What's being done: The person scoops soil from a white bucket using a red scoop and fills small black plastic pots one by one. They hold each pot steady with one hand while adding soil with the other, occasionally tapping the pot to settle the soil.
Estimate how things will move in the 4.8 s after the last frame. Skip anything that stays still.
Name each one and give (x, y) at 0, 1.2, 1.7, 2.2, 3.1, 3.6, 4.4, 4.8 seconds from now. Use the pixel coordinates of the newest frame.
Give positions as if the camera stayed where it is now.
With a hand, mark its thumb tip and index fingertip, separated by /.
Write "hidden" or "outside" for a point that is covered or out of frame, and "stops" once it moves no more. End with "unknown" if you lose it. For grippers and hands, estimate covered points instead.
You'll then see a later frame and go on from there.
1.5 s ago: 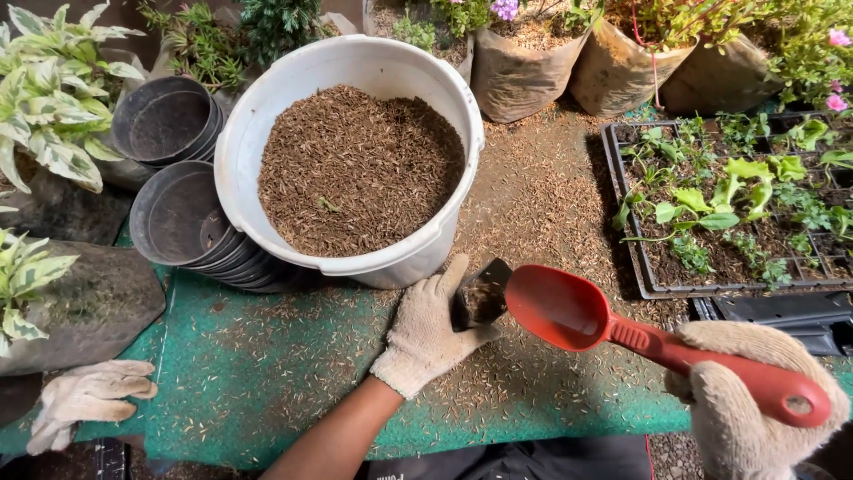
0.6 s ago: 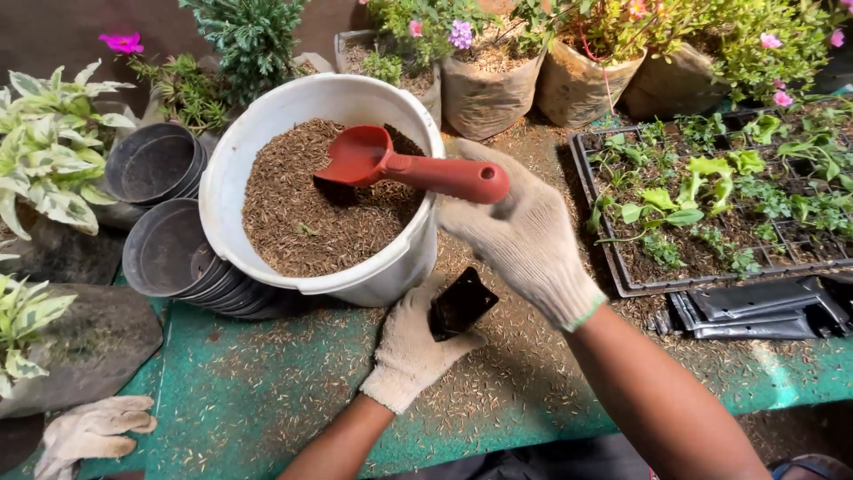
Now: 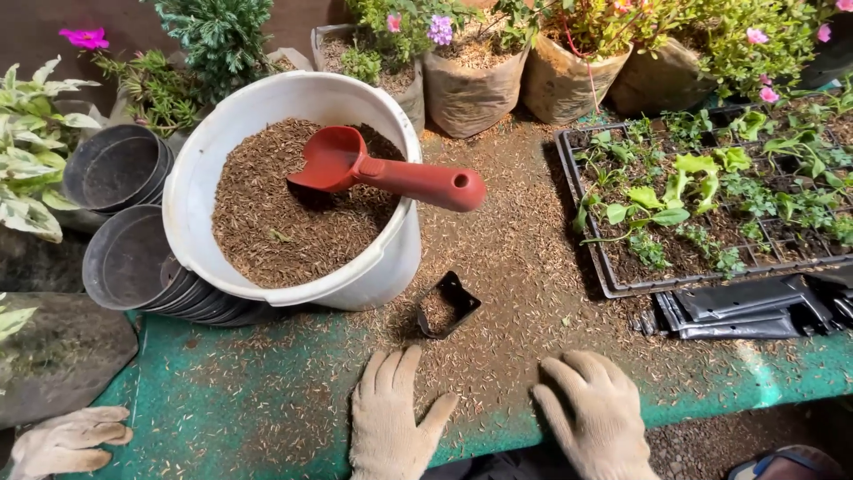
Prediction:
left hand: (454, 397)/(414, 348) (454, 399)/(418, 353) (453, 400)/(418, 352) (453, 400)/(418, 353) (452, 397)/(419, 352) (452, 397)/(418, 352) (468, 322)/(449, 273) (469, 335)/(459, 273)
right hand: (535, 389)/(543, 361) (458, 242)/(483, 200) (459, 241)/(474, 196) (469, 225)/(485, 184) (507, 380)/(529, 340) stops

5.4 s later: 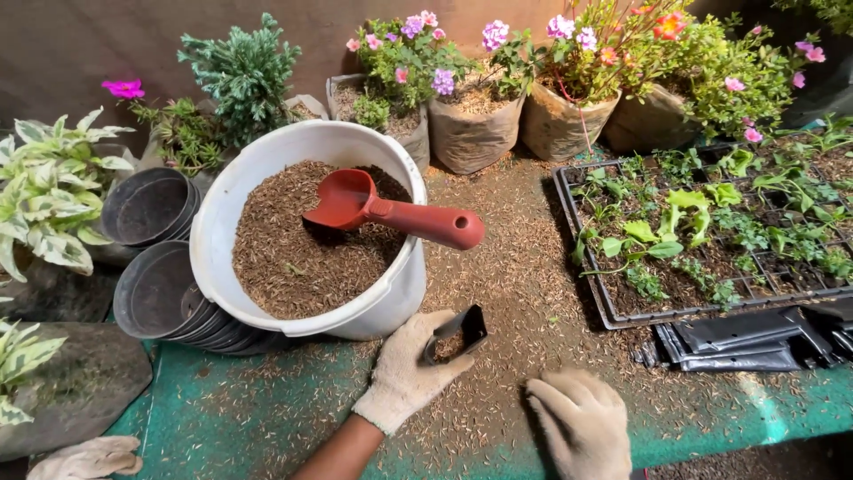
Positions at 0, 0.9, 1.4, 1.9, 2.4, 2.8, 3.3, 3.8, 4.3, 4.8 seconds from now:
red plastic scoop: (385, 212) (382, 197) (391, 203) (398, 207) (396, 214) (415, 196) (404, 240) (393, 234) (427, 227) (615, 325)
left hand: (473, 361)/(460, 319) (469, 363)/(444, 339) (470, 361)/(449, 308) (471, 359)/(445, 302) (475, 353)/(448, 329) (471, 353)/(441, 315) (472, 354)/(441, 305) (472, 354)/(440, 300) (475, 351)/(446, 311) (475, 362)/(439, 296)
right hand: (533, 405)/(533, 381) (381, 201)/(395, 172) (379, 213)/(390, 194) (395, 203)/(390, 194) (406, 206)/(401, 201) (428, 180)/(420, 178) (389, 214)/(400, 217) (412, 220)/(408, 215) (481, 233)/(482, 211) (701, 357)/(666, 330)

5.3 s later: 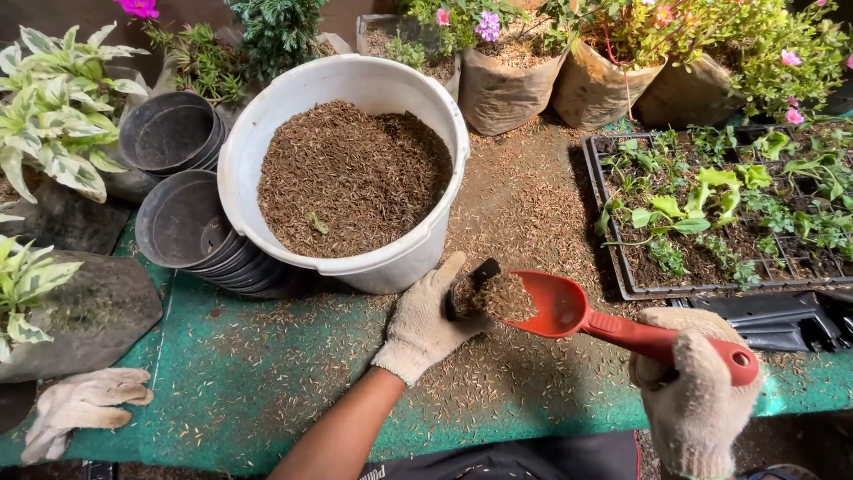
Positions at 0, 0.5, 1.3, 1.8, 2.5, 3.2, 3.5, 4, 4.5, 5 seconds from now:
red plastic scoop: (606, 327) (592, 320) (553, 310) (627, 317) (598, 349) (575, 347) (651, 296) (413, 194) (419, 207) (419, 207)
small black plastic bag pot: (472, 291) (467, 294) (464, 298) (478, 287) (476, 294) (482, 299) (480, 303) (471, 309) stops
left hand: (494, 323)/(463, 258) (496, 324)/(465, 273) (487, 322)/(462, 259) (486, 314)/(461, 259) (485, 318)/(451, 267) (488, 351)/(493, 285) (498, 340)/(470, 268) (487, 345)/(480, 273) (483, 338)/(466, 266) (500, 338)/(462, 266)
right hand: (659, 342)/(651, 335) (643, 326)/(635, 317) (538, 315)/(543, 301) (643, 342)/(641, 319) (635, 386)/(625, 345) (596, 377)/(608, 339) (682, 356)/(690, 296) (416, 230)/(429, 174) (497, 339)/(483, 306) (502, 286)/(494, 268)

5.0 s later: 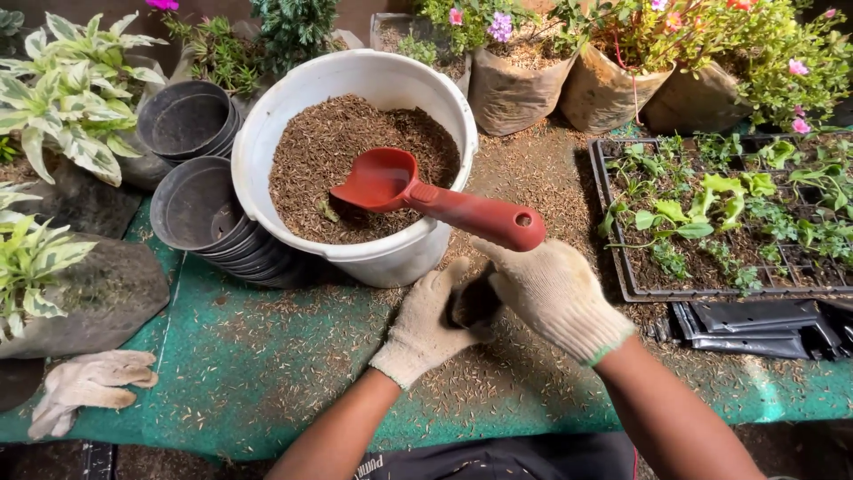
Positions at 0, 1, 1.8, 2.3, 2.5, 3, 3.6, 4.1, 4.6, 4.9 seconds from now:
red plastic scoop: (428, 197) (428, 197) (428, 197) (428, 197) (428, 197) (428, 197) (428, 197) (428, 197) (428, 197) (445, 172)
left hand: (503, 333)/(467, 262) (495, 349)/(473, 263) (478, 341)/(474, 265) (482, 342)/(469, 267) (473, 336)/(459, 294) (492, 330)/(457, 256) (492, 327)/(478, 267) (485, 325)/(466, 261) (479, 315)/(460, 262) (478, 314)/(461, 288)
right hand: (507, 280)/(499, 263) (480, 266)/(503, 233) (490, 258)/(502, 249) (499, 328)/(504, 284) (482, 325)/(489, 291) (495, 319)/(495, 284) (537, 375)/(559, 331) (540, 372)/(559, 330) (506, 317)/(570, 198) (471, 174)/(477, 154)

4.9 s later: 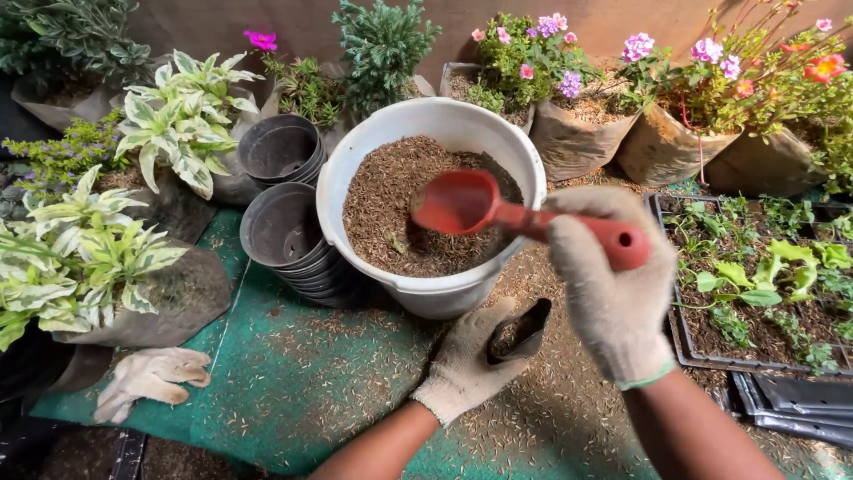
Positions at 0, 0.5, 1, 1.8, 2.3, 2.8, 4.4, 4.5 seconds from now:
red plastic scoop: (517, 217) (519, 201) (504, 197) (710, 266) (731, 381) (668, 364) (574, 359) (585, 359)
left hand: (526, 355)/(510, 327) (524, 360)/(515, 311) (527, 368)/(514, 306) (539, 379)/(507, 295) (537, 388)/(507, 291) (537, 386)/(511, 294) stops
right hand: (550, 225)/(556, 207) (547, 203)/(540, 193) (545, 197)/(530, 204) (803, 308)/(772, 280) (836, 422)/(788, 397) (722, 390)/(745, 394) (571, 361)/(584, 364) (593, 364)/(599, 354)

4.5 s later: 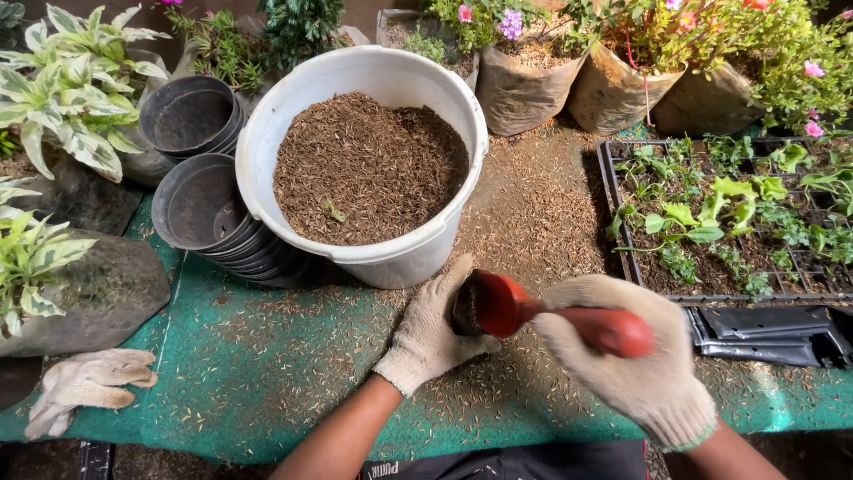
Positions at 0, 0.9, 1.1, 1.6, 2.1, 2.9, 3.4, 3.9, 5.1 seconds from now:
red plastic scoop: (540, 315) (596, 318) (580, 319) (598, 319) (598, 318) (656, 252) (458, 135) (428, 117) (465, 144)
small black plastic bag pot: (467, 305) (480, 303) (477, 305) (484, 305) (486, 304) (475, 291) stops
left hand: (495, 343)/(469, 260) (498, 341)/(458, 260) (485, 351)/(458, 264) (507, 352)/(451, 269) (498, 344)/(480, 262) (493, 334)/(463, 260) (492, 329)/(474, 270) (492, 329)/(476, 271) (493, 329)/(480, 279)
right hand: (546, 319)/(551, 308) (614, 357)/(625, 318) (597, 359)/(604, 322) (619, 355)/(633, 321) (638, 352)/(628, 319) (708, 327)/(705, 274) (483, 180)/(466, 144) (443, 168)/(424, 128) (527, 125)/(495, 141)

